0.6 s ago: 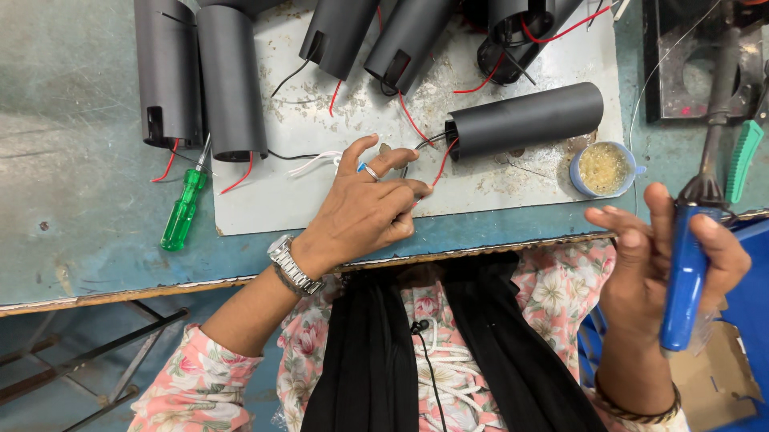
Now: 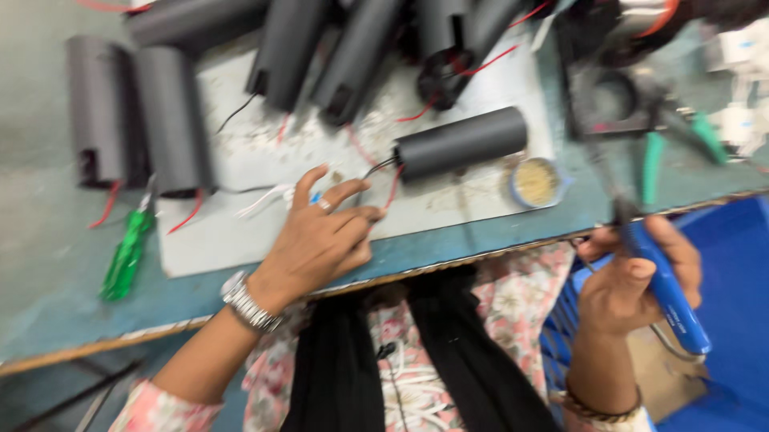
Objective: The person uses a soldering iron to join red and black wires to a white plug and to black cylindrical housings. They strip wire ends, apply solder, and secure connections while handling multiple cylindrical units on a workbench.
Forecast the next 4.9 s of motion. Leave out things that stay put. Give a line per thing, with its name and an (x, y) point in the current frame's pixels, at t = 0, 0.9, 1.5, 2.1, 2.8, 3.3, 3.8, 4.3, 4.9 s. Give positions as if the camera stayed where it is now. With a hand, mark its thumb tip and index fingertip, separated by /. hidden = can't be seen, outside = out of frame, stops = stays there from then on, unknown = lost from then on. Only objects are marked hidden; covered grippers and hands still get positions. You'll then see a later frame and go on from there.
blue soldering iron: (634, 234) (615, 240) (566, 241) (514, 248) (514, 248) (524, 249) (520, 249) (517, 247) (595, 242)
left hand: (364, 237)/(357, 237) (364, 234)/(353, 241) (372, 235)/(366, 229) (372, 233)/(368, 227) (372, 231)/(368, 226) (372, 233)/(370, 225) (372, 231)/(367, 227) (372, 232)/(371, 225) (378, 231)/(371, 211)
right hand: (641, 262)/(657, 228) (612, 224)/(610, 223) (572, 231)/(566, 231) (499, 236)/(499, 230) (496, 236)/(497, 231) (515, 237)/(515, 234) (509, 238)/(508, 233) (508, 238)/(507, 233) (620, 251)/(619, 232)

